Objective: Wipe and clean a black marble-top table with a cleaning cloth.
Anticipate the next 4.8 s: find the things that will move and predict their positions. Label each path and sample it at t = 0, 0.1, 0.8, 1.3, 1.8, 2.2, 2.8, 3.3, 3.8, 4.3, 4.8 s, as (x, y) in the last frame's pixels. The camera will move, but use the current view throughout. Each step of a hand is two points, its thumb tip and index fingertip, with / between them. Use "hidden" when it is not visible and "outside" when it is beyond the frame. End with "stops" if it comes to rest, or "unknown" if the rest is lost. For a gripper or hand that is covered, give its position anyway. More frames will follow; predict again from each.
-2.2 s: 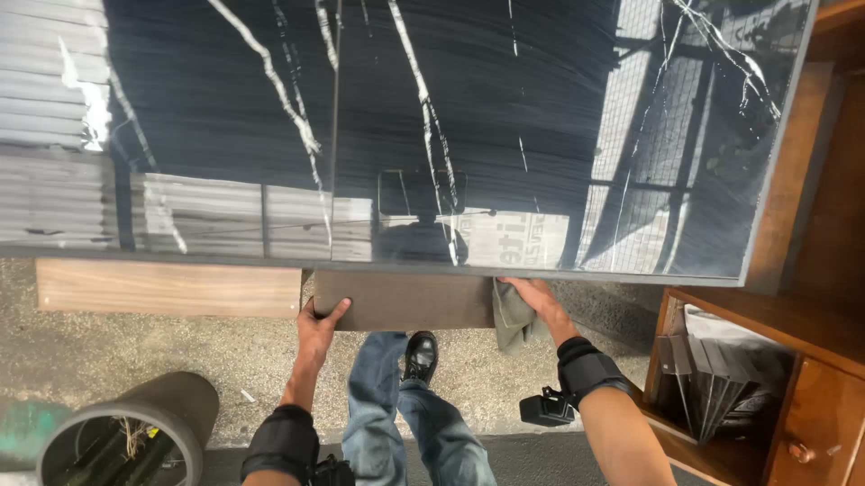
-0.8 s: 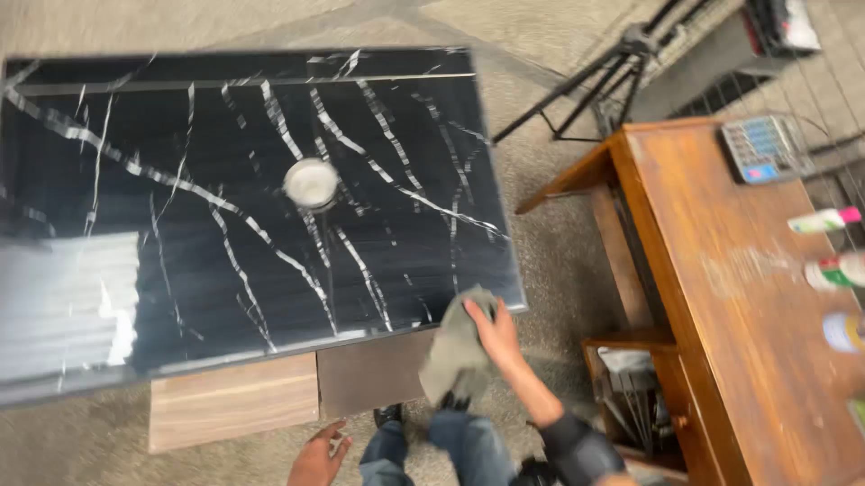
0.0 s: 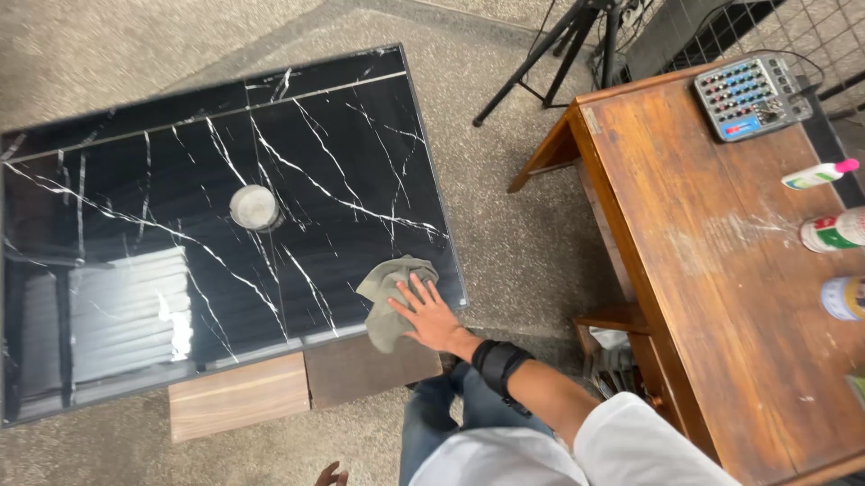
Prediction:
grey-green cleaning cloth: (395, 300) (410, 298) (384, 275) (404, 235) (429, 275) (406, 263) (417, 260) (400, 270) (427, 264) (399, 271) (410, 270)
right hand: (402, 339)/(388, 297) (422, 334)/(404, 298) (396, 291)/(372, 268) (431, 253)/(404, 244) (467, 284)/(436, 285) (443, 265)/(414, 272) (451, 248)/(430, 263) (423, 265)/(401, 280) (463, 247)/(432, 262) (402, 267)/(371, 278) (433, 260)/(407, 270)

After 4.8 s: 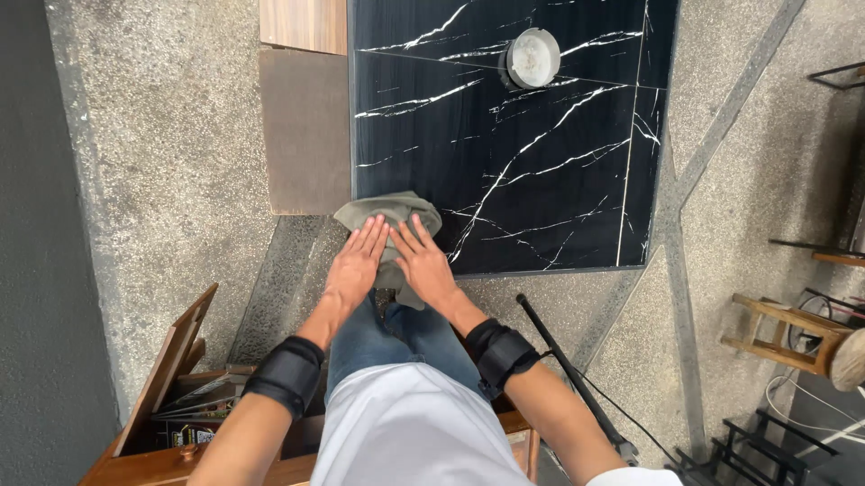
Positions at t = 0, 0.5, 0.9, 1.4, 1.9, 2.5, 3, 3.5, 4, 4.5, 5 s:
grey-green cleaning cloth: (389, 229) (424, 304) (470, 223) (447, 246) (594, 149) (467, 178) (477, 187) (459, 164) (461, 176) (446, 192) (457, 184)
left hand: (371, 256)/(385, 223) (397, 301)/(414, 272) (454, 236)/(471, 212) (429, 225)/(411, 196) (553, 126)/(566, 112) (387, 268)/(386, 259) (379, 167)/(374, 163) (411, 222)/(403, 196) (387, 213)/(379, 197) (379, 206)/(352, 199) (377, 167)/(369, 160)
right hand: (395, 260)/(391, 229) (435, 299)/(431, 279) (486, 238)/(487, 215) (476, 222)/(483, 205) (633, 173)/(660, 171) (548, 261)/(553, 251) (576, 179)/(576, 174) (534, 188)/(550, 169) (516, 245)/(522, 234) (421, 145)/(396, 111) (441, 130)/(423, 110)

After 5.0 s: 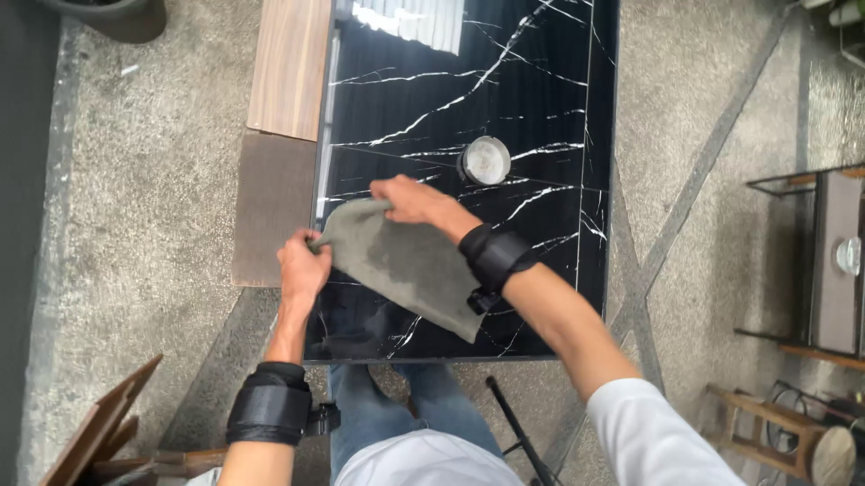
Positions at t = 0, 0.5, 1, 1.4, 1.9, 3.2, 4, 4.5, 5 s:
grey-green cleaning cloth: (403, 263) (459, 139) (428, 248) (425, 267) (407, 246) (421, 233) (422, 350) (419, 264) (422, 231)
left hand: (324, 243)/(318, 236) (413, 130)/(417, 107) (386, 322)/(394, 306) (386, 286)/(384, 271) (388, 310)/(390, 275) (390, 251)/(404, 231) (389, 376)/(406, 345) (388, 290)/(408, 258) (393, 256)/(412, 226)
right hand: (389, 213)/(374, 194) (512, 147)/(523, 129) (475, 318)/(478, 305) (469, 287)/(471, 282) (431, 296)/(433, 263) (447, 259)/(438, 230) (446, 377)/(432, 350) (441, 293)/(431, 261) (445, 260)/(432, 228)

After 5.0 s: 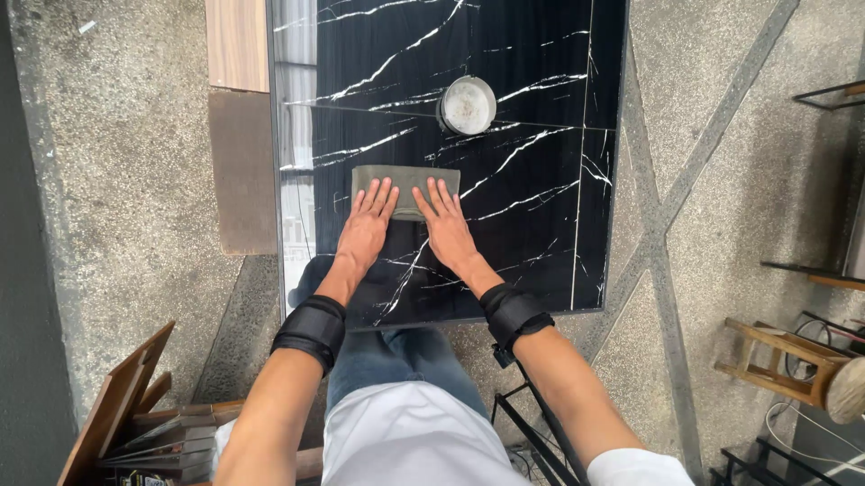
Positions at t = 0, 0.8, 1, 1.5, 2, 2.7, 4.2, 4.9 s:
grey-green cleaning cloth: (406, 192) (420, 313) (418, 298) (421, 195) (423, 245) (439, 295) (476, 302) (490, 199)
left hand: (377, 220)/(395, 187) (383, 346)/(407, 309) (381, 326)/(405, 290) (389, 222)/(409, 191) (396, 274)/(412, 241) (406, 320)/(428, 288) (445, 327)/(464, 299) (460, 225)/(480, 195)
right hand: (432, 222)/(415, 188) (448, 341)/(431, 315) (446, 323)/(429, 296) (450, 224)/(431, 192) (451, 274)/(433, 244) (470, 320)/(451, 292) (510, 332)/(488, 303) (516, 228)/(500, 193)

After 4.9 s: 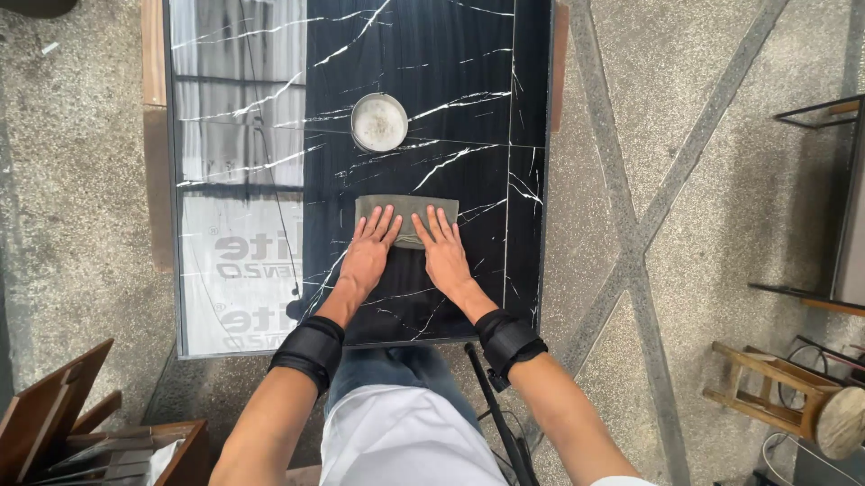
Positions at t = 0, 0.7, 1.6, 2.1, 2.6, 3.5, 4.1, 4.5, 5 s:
grey-green cleaning cloth: (407, 220) (420, 321) (425, 218) (430, 313) (440, 279) (455, 281) (465, 286) (470, 223) (473, 296)
left hand: (379, 247)/(398, 216) (390, 352)/(409, 318) (396, 250)/(419, 217) (398, 346)/(420, 312) (409, 308)/(430, 278) (428, 305)/(445, 277) (434, 312)/(456, 282) (439, 253)/(463, 220) (444, 322)/(465, 292)
right hand: (435, 250)/(414, 214) (450, 350)/(430, 322) (453, 249)/(436, 215) (461, 342)/(440, 311) (472, 312)/(450, 277) (485, 308)/(465, 278) (497, 316)/(477, 283) (499, 254)/(481, 219) (503, 324)/(486, 294)

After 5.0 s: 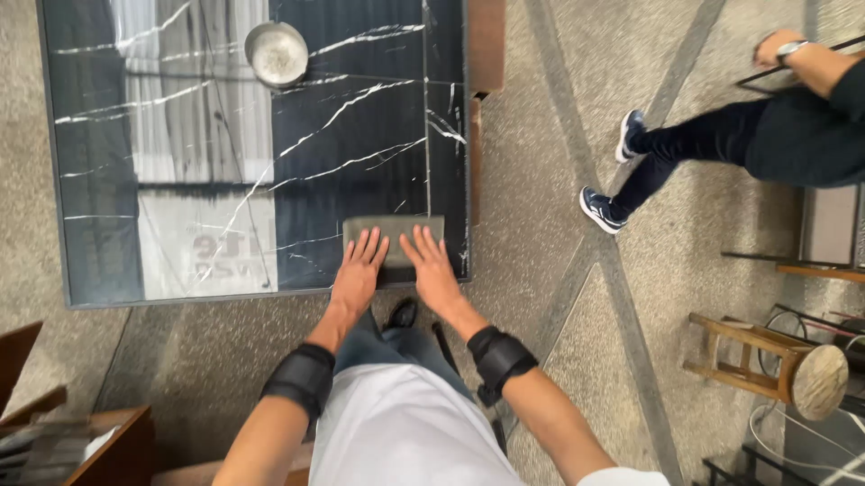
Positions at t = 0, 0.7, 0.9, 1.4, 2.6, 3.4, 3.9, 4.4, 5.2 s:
grey-green cleaning cloth: (393, 240) (406, 230) (409, 185) (417, 224) (420, 188) hidden hidden (426, 253) (437, 204)
left hand: (366, 271)/(385, 237) (381, 255)/(397, 225) (386, 212)/(402, 183) (393, 251)/(408, 222) (401, 210)/(410, 191) unknown
right hand: (426, 268)/(404, 235) (439, 257)/(415, 221) (441, 213)/(417, 178) (451, 254)/(427, 219) (449, 225)/(443, 185) (687, 250)/(642, 266) outside (445, 293)/(452, 254) (464, 237)/(450, 201)

